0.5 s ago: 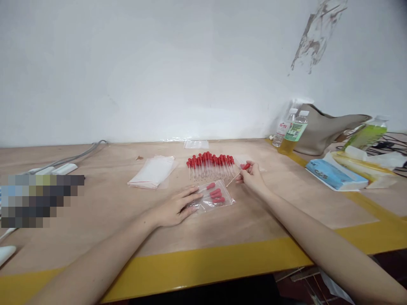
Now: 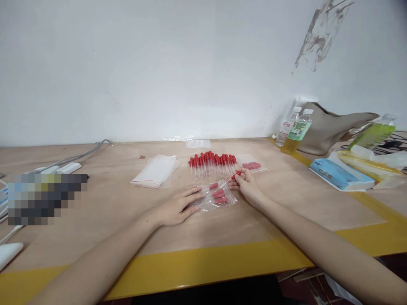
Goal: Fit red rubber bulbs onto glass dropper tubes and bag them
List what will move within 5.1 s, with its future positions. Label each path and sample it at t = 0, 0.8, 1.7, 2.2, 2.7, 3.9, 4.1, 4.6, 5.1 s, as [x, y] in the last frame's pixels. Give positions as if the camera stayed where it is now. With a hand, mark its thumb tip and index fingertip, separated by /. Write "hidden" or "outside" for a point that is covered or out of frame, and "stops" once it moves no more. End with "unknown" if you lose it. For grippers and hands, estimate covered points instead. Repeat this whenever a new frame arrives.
glass dropper with red bulb: [230, 180] [215, 190] hidden hidden hidden hidden hidden hidden hidden
right hand: [234, 175]/[237, 172] [223, 188]/[226, 185] [224, 194]/[223, 190] [223, 193]/[225, 193] [225, 197]/[222, 192] [219, 188]/[221, 187] [219, 190]/[223, 187] [219, 189]/[219, 189] [220, 190]/[225, 190]

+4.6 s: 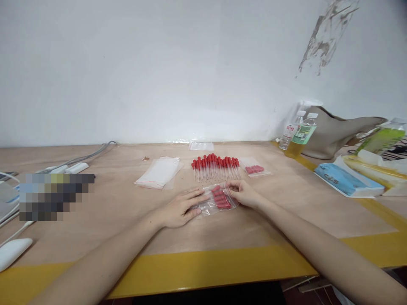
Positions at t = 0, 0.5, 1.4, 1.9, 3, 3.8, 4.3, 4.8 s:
clear zip bag: [216, 199] [217, 199] [254, 168] stops
clear zip bag: hidden hidden [162, 171] [162, 170] [216, 221] [208, 207] [214, 204] [210, 207]
glass dropper with red bulb: hidden hidden hidden [244, 166] hidden [235, 184] [226, 190] [218, 201]
left hand: [200, 211]/[210, 197] [200, 212]/[210, 199] [165, 179]/[159, 173] [161, 179]/[161, 185] [206, 215]/[212, 197] [211, 221]/[214, 198] [212, 221]/[216, 195] [211, 220]/[218, 196]
right hand: [222, 192]/[222, 191] [223, 192]/[227, 193] [254, 169]/[256, 172] [246, 164]/[246, 163] unknown

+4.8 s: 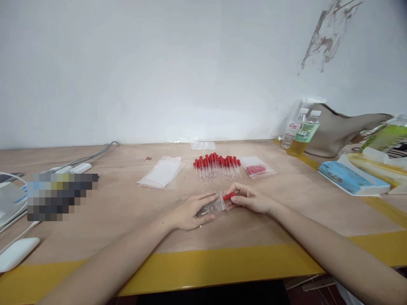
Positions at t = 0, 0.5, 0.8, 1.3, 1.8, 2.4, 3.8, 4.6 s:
clear zip bag: [213, 207] [219, 204] [221, 203] [218, 203] [222, 195] [222, 196] stops
glass dropper with red bulb: [221, 200] [226, 201] [223, 200] [219, 204] [224, 200] [224, 204] [221, 210] [220, 207]
glass dropper with red bulb: hidden hidden hidden hidden hidden hidden [242, 162] [233, 196]
left hand: [214, 219]/[221, 195] [206, 218]/[214, 199] [208, 217]/[215, 201] [207, 216]/[215, 199] [206, 209]/[212, 198] [205, 206]/[201, 206] [206, 213]/[213, 203] [206, 210]/[212, 194]
right hand: [234, 200]/[229, 197] [239, 204]/[232, 200] [233, 196]/[234, 194] [229, 198]/[234, 203] [235, 192]/[239, 193] [236, 192]/[239, 188] [237, 164]/[237, 155] [240, 198]/[239, 194]

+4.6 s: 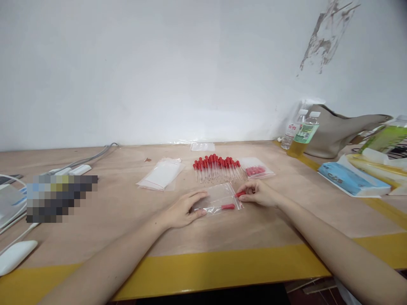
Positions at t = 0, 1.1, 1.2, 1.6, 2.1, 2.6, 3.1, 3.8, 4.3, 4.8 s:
glass dropper with red bulb: [233, 197] [217, 202] [216, 203] [216, 203] [217, 204] [216, 204] [217, 204] [217, 203] hidden hidden
glass dropper with red bulb: hidden hidden hidden [239, 170] [237, 169] [241, 162] [246, 180] [228, 191] [217, 199] [216, 199]
left hand: [206, 212]/[211, 195] [205, 211]/[202, 208] [205, 211]/[201, 208] [206, 211]/[202, 208] [205, 212]/[202, 209] [205, 211]/[201, 209] [205, 211]/[210, 199] [206, 211]/[211, 194] [206, 211]/[211, 195] [205, 211]/[202, 207]
right hand: [240, 199]/[239, 196] [240, 171]/[243, 170] [241, 171]/[243, 170] [238, 167]/[243, 169] [234, 171]/[239, 172] [238, 163]/[241, 166] [241, 180]/[252, 163] [236, 189]/[236, 183] [231, 193]/[225, 192] [233, 169]/[235, 167]

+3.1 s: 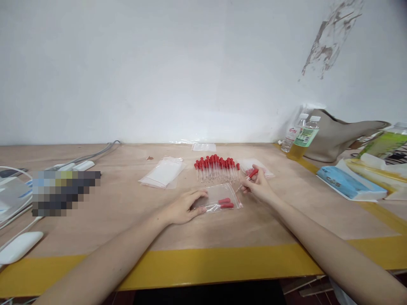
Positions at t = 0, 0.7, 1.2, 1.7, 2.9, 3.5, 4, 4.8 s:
glass dropper with red bulb: [246, 180] [228, 191] [217, 198] [217, 198] hidden hidden hidden hidden
glass dropper with red bulb: hidden [239, 172] [239, 172] [238, 171] [228, 189] [214, 194] stops
glass dropper with red bulb: hidden hidden hidden hidden hidden hidden [232, 166] [246, 173]
left hand: [206, 210]/[210, 198] [206, 209]/[211, 193] [206, 210]/[211, 194] [205, 209]/[202, 206] [206, 210]/[211, 192] [206, 210]/[211, 196] [205, 211]/[211, 196] [206, 210]/[210, 193]
right hand: [241, 180]/[252, 165] [236, 189]/[236, 183] [230, 192]/[225, 192] [234, 170]/[235, 168] [234, 191]/[234, 187] [233, 180]/[233, 182] [227, 164]/[231, 164] [248, 167]/[251, 162]

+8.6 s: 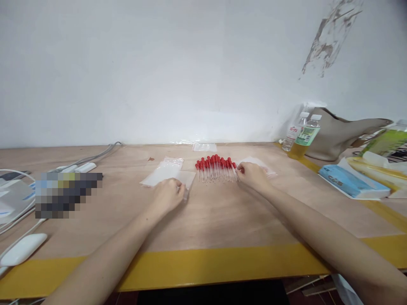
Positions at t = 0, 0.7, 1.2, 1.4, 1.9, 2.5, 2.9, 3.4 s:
clear zip bag: [182, 185] [194, 194] [201, 202] [205, 204] [204, 203] [204, 202] [205, 199] [210, 197]
glass dropper with red bulb: [240, 172] [235, 163] [240, 187] [239, 187] [237, 187] [237, 186] [221, 195] [220, 197]
left hand: [185, 184]/[182, 192] [201, 201]/[197, 195] [210, 214]/[212, 199] [208, 212]/[214, 197] [211, 214]/[216, 195] [213, 213]/[216, 195] [214, 209]/[215, 190] [209, 203]/[211, 187]
right hand: [239, 171]/[239, 172] [235, 164]/[237, 154] [240, 184]/[245, 174] [240, 183]/[249, 176] [237, 183]/[248, 178] [237, 182]/[248, 179] [229, 196]/[234, 192] [228, 196]/[231, 193]

